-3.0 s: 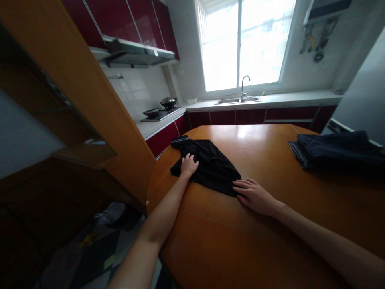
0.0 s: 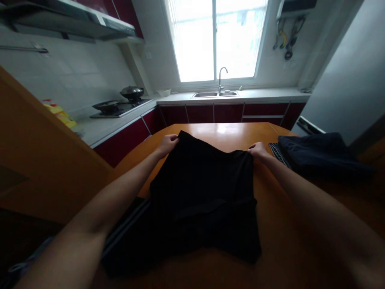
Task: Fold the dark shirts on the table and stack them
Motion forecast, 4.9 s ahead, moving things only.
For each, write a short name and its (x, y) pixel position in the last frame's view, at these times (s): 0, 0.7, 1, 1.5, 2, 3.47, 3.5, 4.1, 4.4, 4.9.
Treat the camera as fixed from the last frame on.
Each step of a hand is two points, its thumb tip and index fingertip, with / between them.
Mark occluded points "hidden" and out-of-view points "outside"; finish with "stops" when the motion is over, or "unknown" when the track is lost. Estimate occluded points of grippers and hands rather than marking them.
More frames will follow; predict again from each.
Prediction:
black shirt with striped sleeves: (202, 197) (198, 185) (199, 182) (201, 173) (203, 193) (213, 209) (213, 209) (216, 208) (218, 211) (219, 218)
left hand: (181, 139)/(182, 141) (172, 142)/(171, 139) (187, 154)/(187, 154) (192, 190)/(191, 180) (174, 272)/(196, 262) outside outside outside outside/(159, 270) outside

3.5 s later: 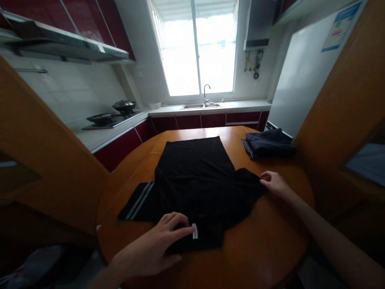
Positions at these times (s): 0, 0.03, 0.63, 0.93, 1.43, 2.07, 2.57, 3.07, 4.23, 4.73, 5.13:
black shirt with striped sleeves: (199, 181) (199, 182) (201, 181) (202, 180) (202, 183) (201, 184) (202, 189) (201, 188) (200, 194) (201, 194) (200, 179)
left hand: (174, 255)/(197, 230) (178, 256)/(200, 228) (192, 247)/(208, 219) (148, 227)/(163, 214) (143, 229)/(149, 231) (183, 257)/(198, 245) (192, 258)/(205, 241) (196, 275)/(204, 231) (174, 147)/(169, 145) (174, 141)/(172, 140) (192, 139)/(191, 135)
right hand: (260, 179)/(260, 177) (259, 178)/(259, 176) (262, 175)/(261, 173) (249, 198)/(246, 197) (239, 225)/(239, 233) (237, 236)/(230, 239) (226, 259)/(207, 241) (232, 244)/(222, 215) unknown

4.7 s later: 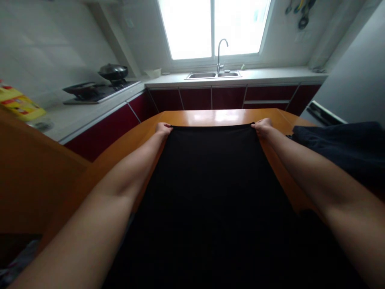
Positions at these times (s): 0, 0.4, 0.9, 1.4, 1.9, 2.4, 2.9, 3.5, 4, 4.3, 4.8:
black shirt with striped sleeves: (212, 217) (214, 210) (214, 210) (216, 204) stops
left hand: (174, 129)/(171, 127) (201, 130)/(200, 123) (187, 132)/(184, 126) (188, 130)/(185, 124) (203, 171)/(203, 157) (219, 229)/(219, 201) (211, 260)/(213, 225) outside/(220, 256) (215, 254)/(217, 220) (222, 210)/(223, 190) (222, 210)/(220, 189)

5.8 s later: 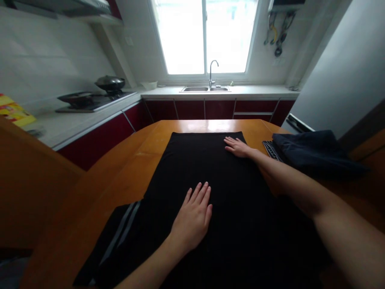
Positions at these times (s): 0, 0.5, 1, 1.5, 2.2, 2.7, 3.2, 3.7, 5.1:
black shirt with striped sleeves: (209, 205) (209, 205) (209, 205) (209, 205) (209, 205) (209, 205) (209, 205) (209, 205) (204, 194)
left hand: (211, 205)/(212, 188) (212, 207)/(212, 189) (212, 208)/(212, 190) (216, 213)/(213, 190) (196, 137)/(195, 132) (184, 138)/(181, 133) (193, 178)/(193, 165) (220, 238)/(219, 211) (218, 239)/(224, 216)
right hand: (225, 148)/(224, 141) (171, 185)/(158, 177) (173, 143)/(174, 136) (198, 162)/(191, 155) (226, 137)/(228, 131) (231, 135)/(233, 131) (222, 170)/(222, 159) (225, 232)/(219, 207) (285, 197)/(282, 188)

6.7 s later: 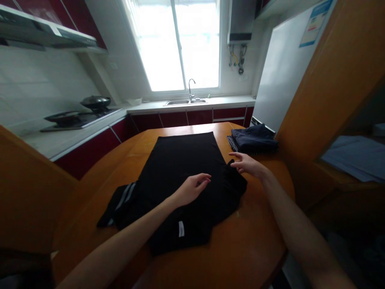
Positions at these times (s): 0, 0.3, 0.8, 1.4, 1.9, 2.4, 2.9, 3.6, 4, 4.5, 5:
left hand: (208, 181)/(211, 178) (215, 171)/(214, 166) (211, 182)/(213, 174) (207, 182)/(212, 175) (217, 190)/(224, 184) (219, 197)/(224, 198) (207, 178)/(210, 173) (201, 178)/(207, 175) (212, 186)/(214, 175) (209, 181)/(210, 172) (209, 180)/(211, 172)
right hand: (230, 166)/(229, 156) (219, 165)/(218, 157) (223, 160)/(222, 160) (221, 162)/(219, 160) (220, 163)/(219, 161) (220, 163)/(221, 164) (226, 157)/(227, 160) (223, 163)/(224, 166) (217, 167)/(214, 160) (227, 163)/(229, 158) (219, 163)/(220, 164)

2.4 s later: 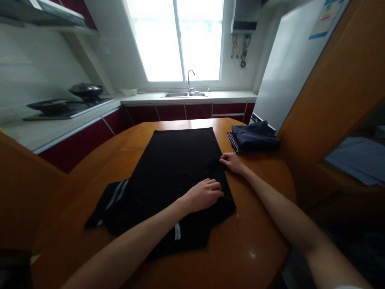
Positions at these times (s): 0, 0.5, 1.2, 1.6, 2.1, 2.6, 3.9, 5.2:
left hand: (218, 197)/(223, 198) (206, 176)/(209, 171) (199, 176)/(205, 173) (211, 185)/(213, 173) (208, 180)/(209, 170) (207, 179)/(209, 170) (225, 221)/(241, 212) (223, 206)/(232, 205)
right hand: (219, 161)/(220, 162) (225, 155)/(226, 158) (222, 161)/(223, 163) (216, 165)/(213, 158) (227, 161)/(229, 155) (218, 160)/(219, 162) (222, 162)/(224, 163) (221, 160)/(218, 153)

